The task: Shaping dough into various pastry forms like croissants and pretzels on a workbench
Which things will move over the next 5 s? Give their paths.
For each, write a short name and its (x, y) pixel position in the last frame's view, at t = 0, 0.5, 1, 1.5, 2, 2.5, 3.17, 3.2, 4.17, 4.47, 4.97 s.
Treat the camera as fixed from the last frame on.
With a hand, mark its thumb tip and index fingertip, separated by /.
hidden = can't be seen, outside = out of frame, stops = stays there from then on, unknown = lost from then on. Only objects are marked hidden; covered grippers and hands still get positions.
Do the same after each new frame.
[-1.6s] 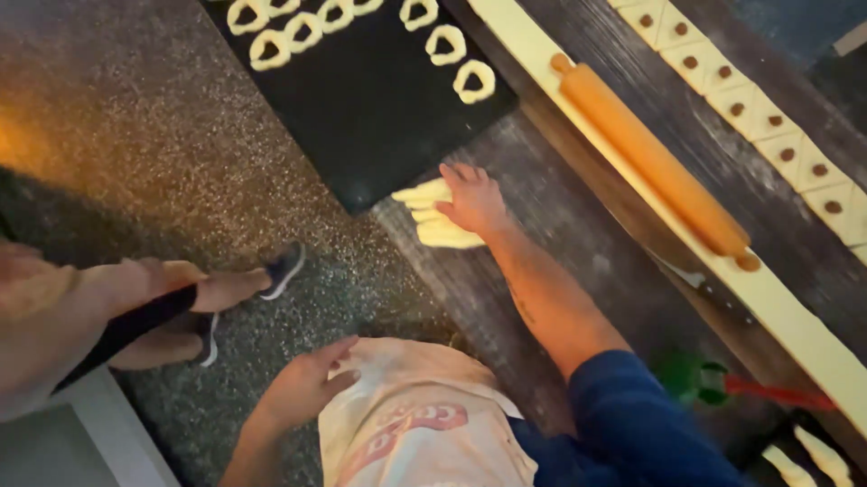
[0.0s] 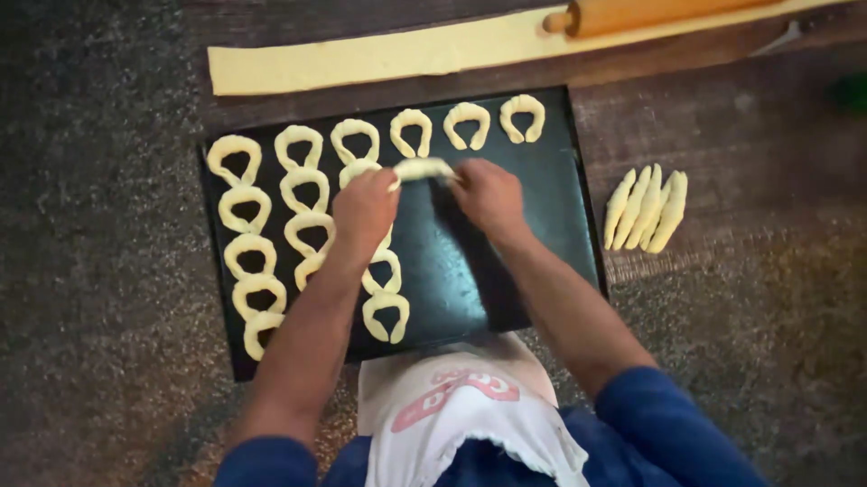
tapered dough roll: (669, 212) (669, 212) (669, 212) (693, 201) (572, 259) (462, 272) (427, 206) (427, 205) hidden hidden (428, 208)
tapered dough roll: hidden hidden hidden hidden (672, 213) (672, 213) (672, 213) (672, 213) (680, 207) (661, 217) (572, 274)
left hand: (397, 192)/(392, 187) (412, 191)/(407, 195) (413, 207)/(409, 204) (460, 261)/(457, 239) (551, 241)/(537, 228) (426, 285)/(422, 265) (414, 244)/(410, 243) (415, 243)/(412, 242) (471, 156)/(482, 152) (527, 245)/(529, 233) (553, 280)/(556, 249)
right hand: (450, 187)/(462, 181) (427, 205)/(430, 197) (418, 225)/(423, 205) (669, 207)/(686, 212) (573, 267)/(579, 231) (507, 259)/(506, 244) (435, 244)/(437, 241) (434, 245)/(435, 243) (687, 218)/(690, 213) (671, 222)/(675, 225) (594, 281)/(577, 263)

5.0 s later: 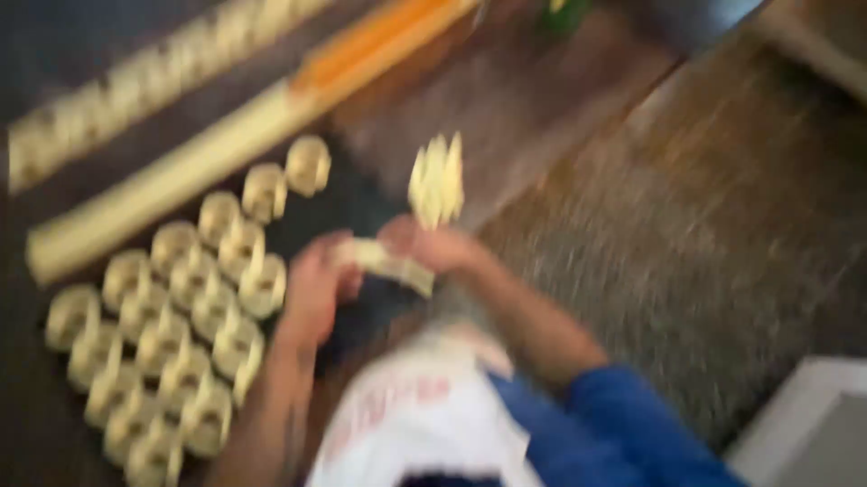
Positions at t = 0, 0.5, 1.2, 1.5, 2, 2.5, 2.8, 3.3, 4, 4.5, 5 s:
tapered dough roll: (383, 261) (293, 331) (276, 299) (288, 305) stops
tapered dough roll: (456, 177) (456, 177) (456, 177) (456, 177) (456, 177) (456, 177) (456, 177) (441, 160) (324, 395) (305, 340) (308, 336)
left hand: (354, 273)/(347, 247) (247, 369)/(236, 351) (268, 333)/(261, 331) (293, 349)/(287, 333) (287, 347)/(279, 341) (301, 353)/(296, 340) (307, 349)/(287, 331) (348, 321)/(343, 308) (283, 427)/(286, 408) (316, 381)/(311, 377) (318, 376)/(316, 381)
right hand: (389, 255)/(378, 250) (324, 329)/(326, 311) (293, 302)/(305, 296) (301, 339)/(306, 332) (301, 350)/(306, 342) (314, 359)/(312, 348) (412, 196)/(431, 201) (428, 184)/(450, 174) (360, 370)/(361, 367) (331, 363)/(336, 352) (328, 365)/(340, 356)

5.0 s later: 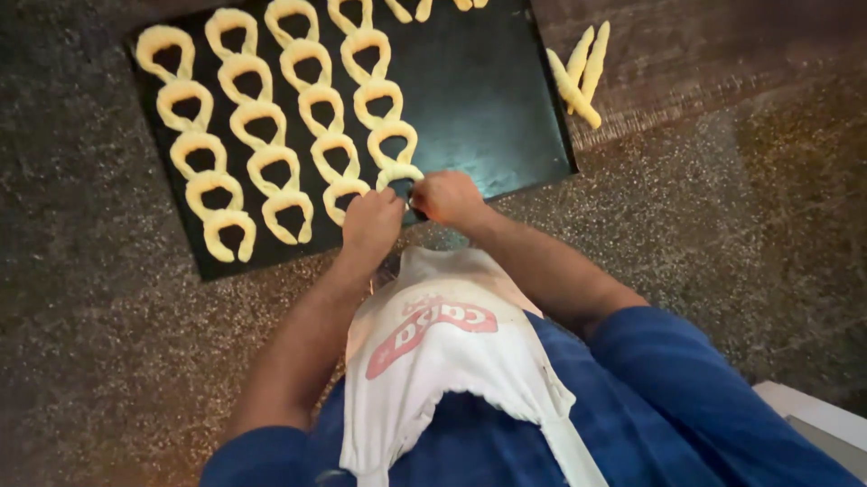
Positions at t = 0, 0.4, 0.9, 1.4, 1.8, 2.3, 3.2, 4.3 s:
tapered dough roll: (573, 91) (573, 91) (551, 87) (467, 98) (434, 64) (416, 28) (416, 31) (413, 19)
left hand: (398, 213)/(395, 217) (410, 222)/(395, 187) (506, 120)/(494, 119) (446, 86)/(437, 83) (392, 69)/(390, 66) (413, 71)/(406, 69) (423, 75)/(415, 78) (418, 46)/(404, 28)
right hand: (412, 207)/(424, 203) (448, 170)/(458, 154) (560, 102)/(569, 87) (514, 72)/(511, 69) (484, 42)/(494, 44) (438, 54)/(441, 47) (430, 65)/(441, 62) (418, 30)/(427, 18)

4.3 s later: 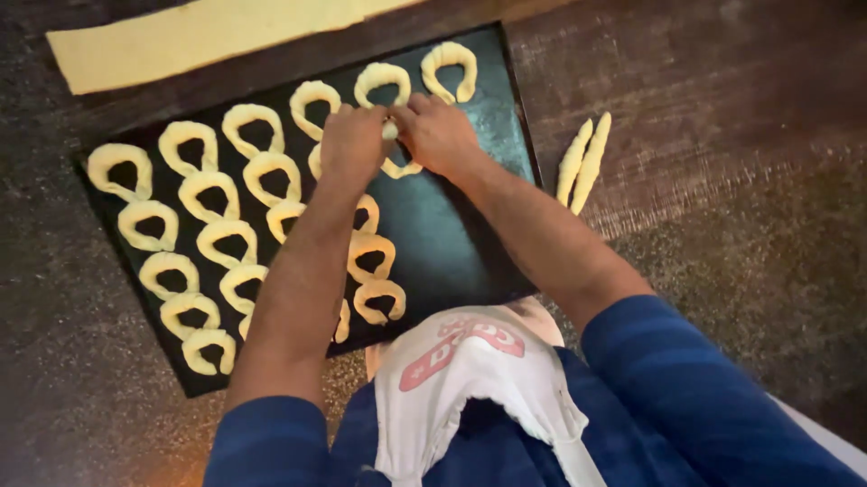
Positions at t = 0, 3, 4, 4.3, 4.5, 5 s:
tapered dough roll: (591, 162) (436, 278) (418, 183) stops
right hand: (398, 137)/(407, 124) (495, 273)/(499, 268) (431, 228)/(430, 223) (427, 244)/(428, 224) (426, 251)/(438, 232) (418, 190)/(423, 175)

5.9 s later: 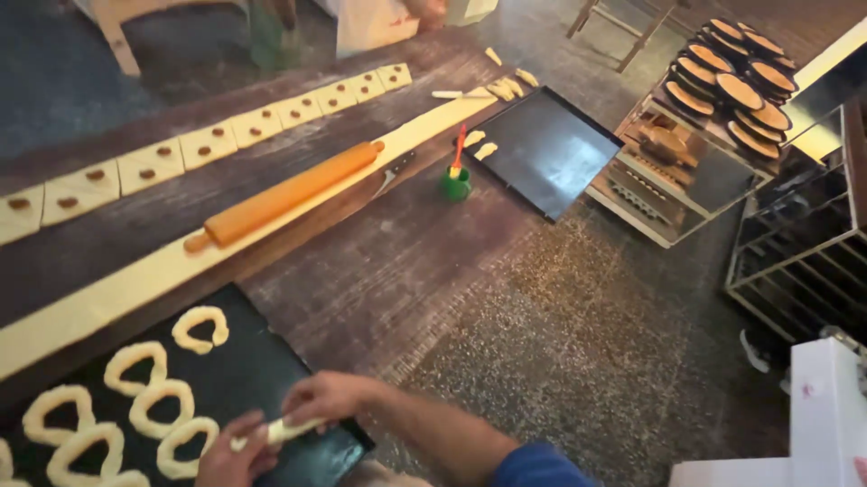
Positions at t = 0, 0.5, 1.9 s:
tapered dough roll: (280, 430) outside (208, 465)
right hand: (290, 416)/(286, 414) (307, 478)/(300, 471) outside

